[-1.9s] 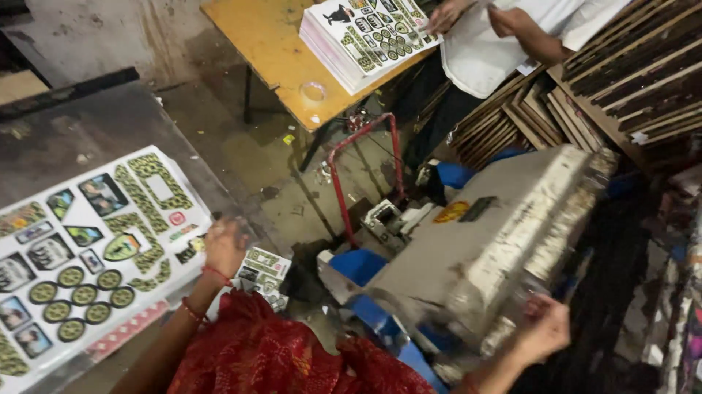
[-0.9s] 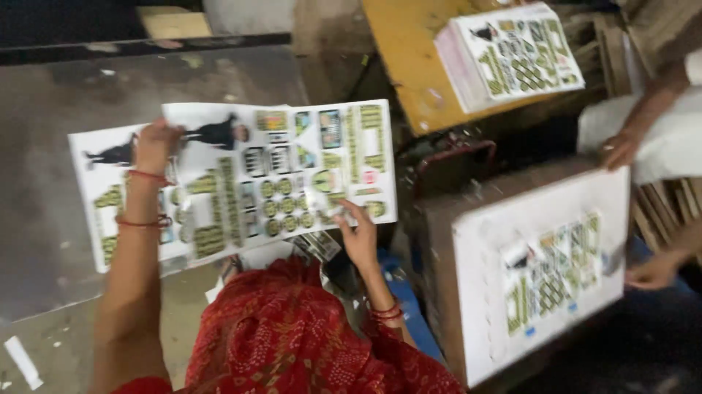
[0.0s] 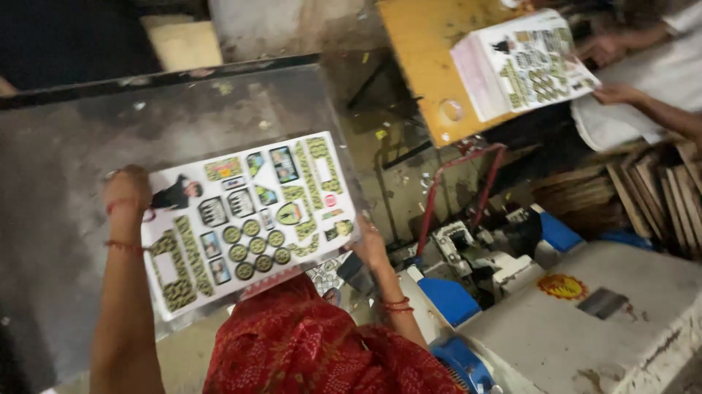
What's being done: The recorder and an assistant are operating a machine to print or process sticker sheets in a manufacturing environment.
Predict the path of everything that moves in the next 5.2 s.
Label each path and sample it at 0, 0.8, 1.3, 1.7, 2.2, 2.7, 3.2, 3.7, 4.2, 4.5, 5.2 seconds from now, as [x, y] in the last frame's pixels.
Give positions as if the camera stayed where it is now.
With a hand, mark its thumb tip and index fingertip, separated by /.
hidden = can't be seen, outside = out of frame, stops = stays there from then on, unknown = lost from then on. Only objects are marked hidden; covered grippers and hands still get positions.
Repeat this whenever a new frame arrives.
printed sticker sheet: [250, 221] [281, 223] [281, 223] hidden hidden hidden hidden hidden hidden hidden hidden
printed sticker sheet: [605, 286] [605, 286] [453, 216] [248, 219] [241, 224] [228, 213] [228, 213] [228, 213] hidden hidden hidden
printed sticker sheet: [537, 63] [537, 63] [537, 63] [537, 63] [537, 63] [537, 63] [537, 63] [442, 212] [232, 220] [238, 227] [227, 218]
left hand: [145, 175]/[143, 171] [402, 248]/[409, 234] [378, 208]/[374, 206] [161, 216]/[157, 216] [136, 183]/[139, 178] [261, 185]/[251, 167] [390, 240]/[388, 227] [387, 232]/[390, 219] [146, 214]/[129, 215] [134, 196]/[114, 180] [277, 198]/[272, 180]
right hand: [348, 244]/[362, 210] [613, 328]/[611, 324] [419, 252]/[430, 235] [329, 251]/[331, 231] [333, 251]/[354, 215] [393, 258]/[392, 257] [678, 363]/[657, 350] [418, 259]/[428, 242] [313, 251]/[317, 229] [339, 256]/[353, 212] [408, 264]/[405, 262]

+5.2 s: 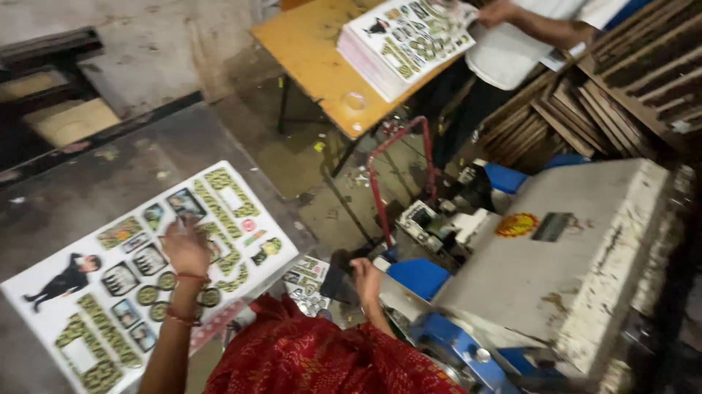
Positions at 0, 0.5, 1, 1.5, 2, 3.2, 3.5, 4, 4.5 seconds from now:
printed sticker sheet: [416, 36] [416, 36] [361, 206] [170, 273] [181, 272] [143, 264] stops
printed sticker sheet: [411, 33] [411, 33] [411, 33] [411, 33] [411, 33] [411, 33] [448, 94] [516, 206] [521, 216]
left hand: [201, 235]/[189, 219] [356, 248]/[357, 235] [303, 220]/[292, 227] [46, 283]/[27, 293] [45, 251]/[54, 244] [373, 247]/[372, 236] [345, 213]/[348, 207] [235, 236]/[237, 230] [255, 241]/[251, 228]
right hand: [359, 262]/[357, 262] [593, 264]/[580, 270] [333, 256]/[338, 238] [240, 275]/[241, 246] [276, 265]/[284, 230] [445, 225]/[462, 224] [399, 216]/[412, 206] [432, 207]/[456, 196] [495, 220]/[516, 220]

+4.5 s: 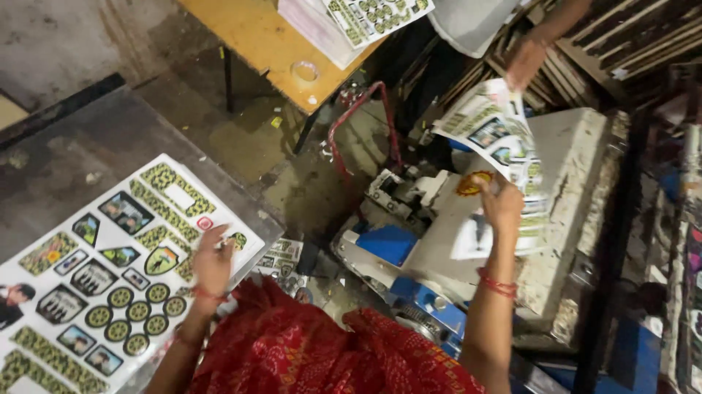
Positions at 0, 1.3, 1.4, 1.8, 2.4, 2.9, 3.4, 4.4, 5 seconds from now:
printed sticker sheet: [499, 170] [122, 286] [126, 291] [139, 285] [131, 270] [131, 270] [131, 270] hidden hidden
printed sticker sheet: [378, 11] [378, 11] [378, 11] [378, 11] hidden hidden [570, 192] [125, 304] [139, 301]
left hand: [236, 241]/[228, 228] [15, 334]/outside outside outside/[2, 296] [250, 255]/[245, 243] [323, 221]/[319, 250] [340, 222]/[344, 226] [10, 354]/outside outside
right hand: [475, 180]/[495, 176] [227, 272]/[225, 231] [243, 271]/[237, 217] [257, 257]/[255, 223] [221, 275]/[207, 261] [323, 265]/[320, 259] [544, 210]/[545, 203] [231, 287]/[224, 268] [253, 280]/[254, 236]

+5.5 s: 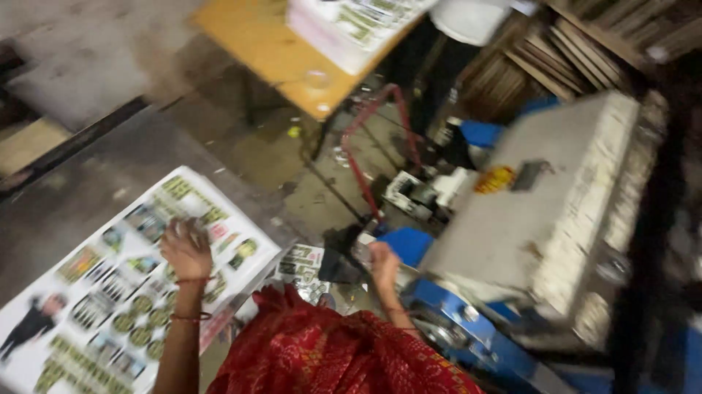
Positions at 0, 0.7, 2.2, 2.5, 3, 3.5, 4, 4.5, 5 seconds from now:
printed sticker sheet: hidden [420, 191] [169, 300] [140, 304] [140, 304] [140, 304] hidden hidden hidden
printed sticker sheet: outside outside hidden hidden [510, 167] [274, 200] [156, 306] [171, 302] [138, 300]
left hand: [201, 234]/[189, 220] [340, 228]/[339, 217] [57, 293]/[41, 296] [233, 236]/[222, 223] [358, 233]/[357, 222] [203, 231]/[195, 236] [23, 361]/outside [39, 324]/[38, 320] [252, 245]/[240, 231]
right hand: [378, 244]/[372, 246] [377, 200]/[392, 195] [287, 260]/[288, 232] [427, 228]/[425, 233] [476, 181]/[493, 184] [306, 241]/[304, 229] [250, 295]/[234, 252] [268, 282]/[262, 242] [469, 242]/[466, 236]

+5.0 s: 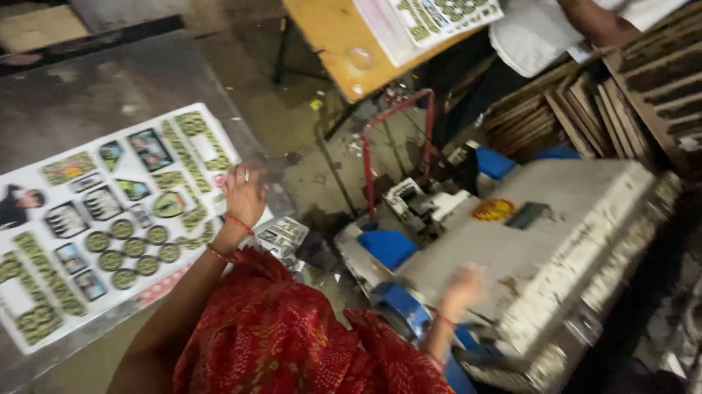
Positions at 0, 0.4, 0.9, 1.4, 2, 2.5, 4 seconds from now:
printed sticker sheet: hidden [549, 249] [334, 187] [100, 206] [136, 205] [130, 211] hidden
printed sticker sheet: [456, 2] [456, 2] [456, 2] hidden hidden hidden [121, 217]
left hand: [267, 189]/[261, 171] [356, 229]/[359, 216] [260, 177]/[252, 168] [1, 201]/outside [29, 165]/[27, 158] [275, 197]/[272, 181] [16, 188]/outside
right hand: [469, 277]/[468, 270] [543, 261]/[544, 272] [322, 226]/[327, 208] [218, 230]/[228, 193] [265, 224]/[280, 195] [500, 285]/[493, 282] [239, 246]/[247, 200]

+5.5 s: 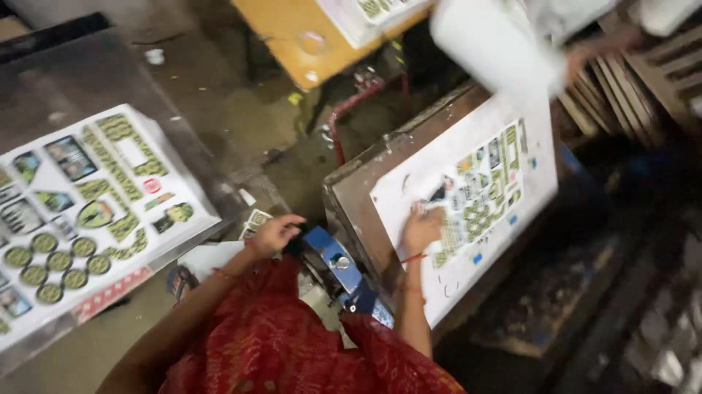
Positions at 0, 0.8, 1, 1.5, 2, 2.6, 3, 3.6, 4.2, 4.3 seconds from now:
printed sticker sheet: [477, 195] outside outside [1, 220] [17, 216] [17, 216] [17, 216] hidden hidden hidden
printed sticker sheet: [499, 49] [499, 49] hidden hidden hidden [377, 191] [120, 188] [39, 231] [27, 238] [27, 238]
left hand: [297, 225]/[301, 215] outside outside outside [210, 192]/[206, 175] [311, 207]/[313, 202] [32, 210]/[35, 197] outside [94, 187]/[84, 168] [152, 189]/[147, 171]
right hand: [419, 203]/[437, 210] [153, 230]/[152, 202] [187, 238]/[184, 179] [202, 228]/[213, 197] [450, 268]/[437, 265] [331, 209]/[346, 198] [219, 218]/[219, 206] [190, 240]/[200, 193] [269, 252]/[270, 246] [316, 254]/[313, 252]

